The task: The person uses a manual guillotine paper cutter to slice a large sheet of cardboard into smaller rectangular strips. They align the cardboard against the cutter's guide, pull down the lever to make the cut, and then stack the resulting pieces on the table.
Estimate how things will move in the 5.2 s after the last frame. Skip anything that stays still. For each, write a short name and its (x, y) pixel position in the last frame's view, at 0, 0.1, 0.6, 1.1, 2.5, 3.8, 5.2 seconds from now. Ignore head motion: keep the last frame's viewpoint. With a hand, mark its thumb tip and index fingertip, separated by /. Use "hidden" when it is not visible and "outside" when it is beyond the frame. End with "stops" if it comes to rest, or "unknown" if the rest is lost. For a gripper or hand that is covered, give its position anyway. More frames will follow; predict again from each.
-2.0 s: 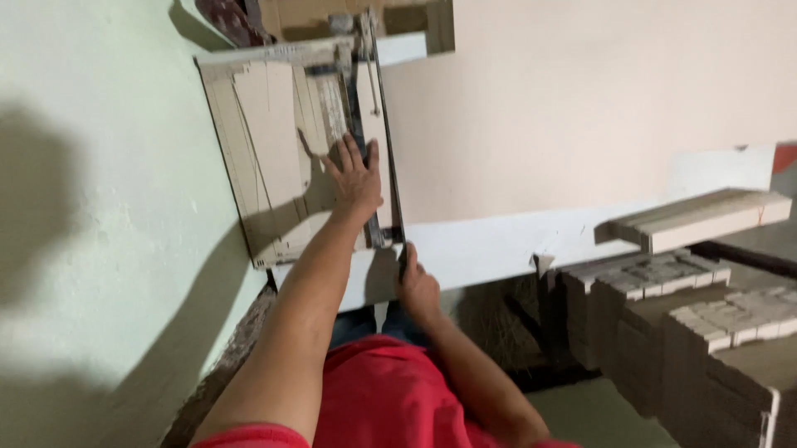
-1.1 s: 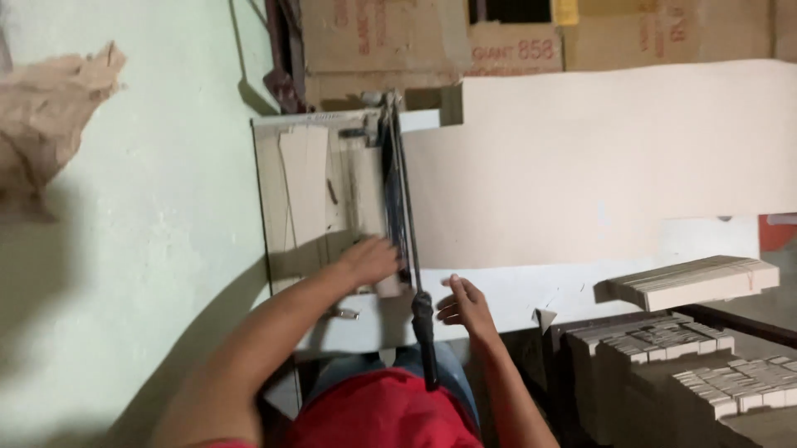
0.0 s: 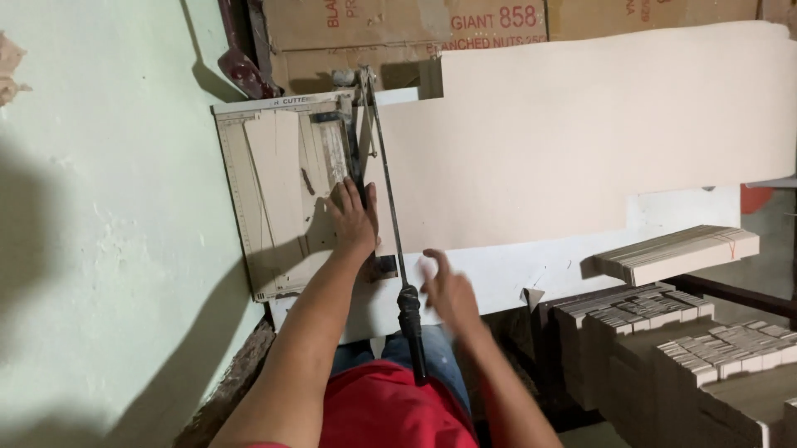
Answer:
large beige cardboard sheet: (504, 168) (500, 166) (503, 171) (508, 179) (508, 179) (508, 179) (620, 171)
narrow cardboard strip: hidden hidden (375, 179) (297, 182) hidden hidden hidden
narrow cardboard strip: hidden hidden hidden hidden (374, 181) (307, 184) hidden
left hand: (390, 241)/(370, 184) (387, 242)/(370, 183) (381, 238)/(371, 193) (322, 252)/(322, 255) (378, 235)/(370, 185) (341, 253)/(342, 253) (298, 194)/(258, 184)
right hand: (417, 269)/(423, 259) (394, 310)/(416, 266) (389, 316)/(410, 280) (460, 259)/(460, 261) (398, 306)/(410, 274) (460, 283)/(459, 280) (699, 257)/(689, 260)

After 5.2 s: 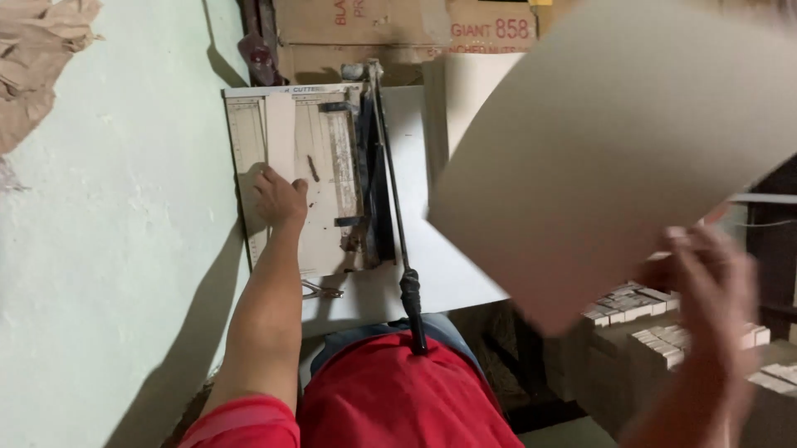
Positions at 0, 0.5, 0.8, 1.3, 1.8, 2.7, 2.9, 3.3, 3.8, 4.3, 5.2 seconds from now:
large beige cardboard sheet: (610, 156) (597, 120) (563, 142) (563, 142) (563, 142) (570, 152) (521, 184) (499, 183) (483, 187) (484, 175) (481, 177)
bunch of cardboard strips: (280, 156) (278, 175) stops
left hand: (301, 180)/(262, 168) (336, 249)/(305, 217) (328, 276)/(290, 267) (290, 269)/(267, 287) (280, 267)/(263, 285) (321, 292)/(305, 287) (326, 290)/(313, 283) (339, 279)/(325, 274) (356, 269)/(341, 259) (376, 228)/(368, 199) (377, 229)/(370, 184)
right hand: (673, 238)/(665, 242) (707, 86)/(704, 87) (577, 111)/(591, 97) (404, 229)/(398, 205) (392, 207)/(383, 187) (524, 212)/(525, 215) (491, 241)/(498, 242) (464, 245)/(465, 246) (450, 250)/(450, 252) (446, 241)/(446, 244) (392, 305)/(411, 266)

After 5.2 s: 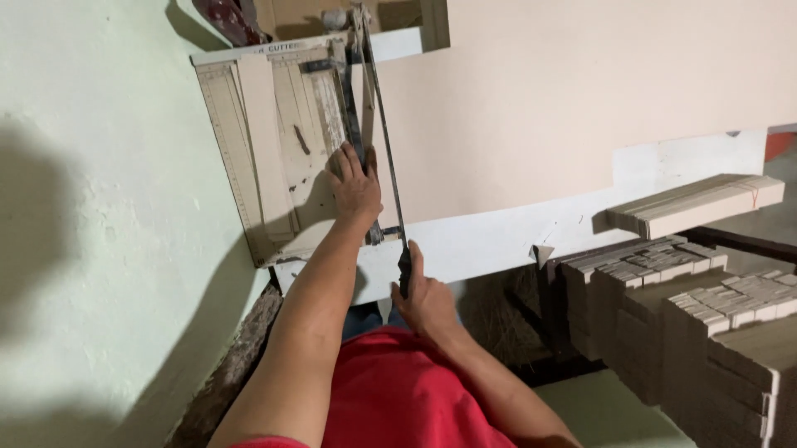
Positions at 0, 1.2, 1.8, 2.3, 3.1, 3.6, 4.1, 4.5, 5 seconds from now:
large beige cardboard sheet: (491, 134) (505, 128) (493, 147) (477, 124) (489, 122) (496, 127) (496, 136) (474, 136) (472, 129)
narrow cardboard strip: hidden hidden hidden hidden (372, 135) (363, 158) (245, 141) hidden hidden
left hand: (379, 200)/(367, 150) (290, 193)/(294, 187) (294, 186)/(255, 168) (384, 191)/(368, 138) (370, 196)/(364, 144) (383, 221)/(373, 226) (299, 200)/(307, 192) (288, 173)/(254, 136) (374, 180)/(362, 130)
right hand: (394, 286)/(415, 242) (465, 220)/(474, 220) (471, 219)/(475, 231) (450, 200)/(444, 211) (401, 268)/(409, 234) (444, 230)/(438, 228) (486, 203)/(486, 213) (447, 211)/(445, 214) (449, 207)/(443, 208)

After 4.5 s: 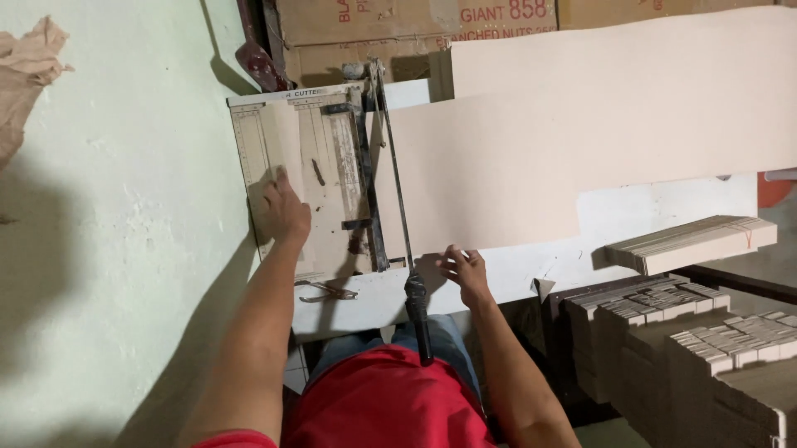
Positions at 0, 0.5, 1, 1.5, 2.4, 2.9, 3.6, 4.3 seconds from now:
narrow cardboard strip: hidden hidden hidden (383, 177) (282, 163) hidden hidden hidden
left hand: (304, 202)/(277, 169) (383, 211)/(373, 166) (384, 224)/(373, 182) (384, 227)/(377, 175) (314, 221)/(311, 208) (366, 207)/(348, 160) (384, 227)/(377, 181) (380, 247)/(374, 248)
right hand: (451, 243)/(448, 246) (452, 239)/(447, 240) (405, 285)/(417, 263) (405, 302)/(419, 268) (476, 245)/(476, 257) (449, 244)/(444, 247) (405, 307)/(416, 269) (463, 240)/(469, 244)

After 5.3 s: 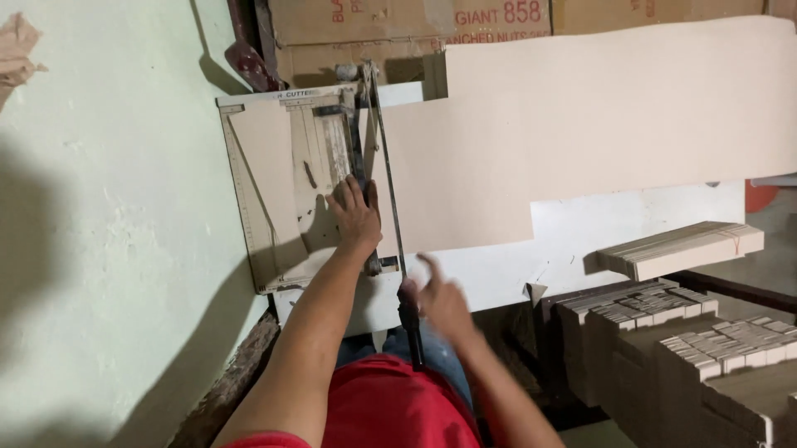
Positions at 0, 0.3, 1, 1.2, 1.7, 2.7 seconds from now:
narrow cardboard strip: hidden (377, 175) (311, 176) (277, 165) hidden hidden
left hand: (378, 230)/(368, 184) (377, 232)/(370, 181) (349, 245)/(348, 244) (303, 228)/(304, 221) (388, 229)/(372, 181) (385, 224)/(385, 186)
right hand: (409, 274)/(418, 257) (397, 301)/(406, 271) (460, 238)/(469, 244) (476, 237)/(472, 246) (445, 235)/(438, 246) (391, 307)/(419, 267)

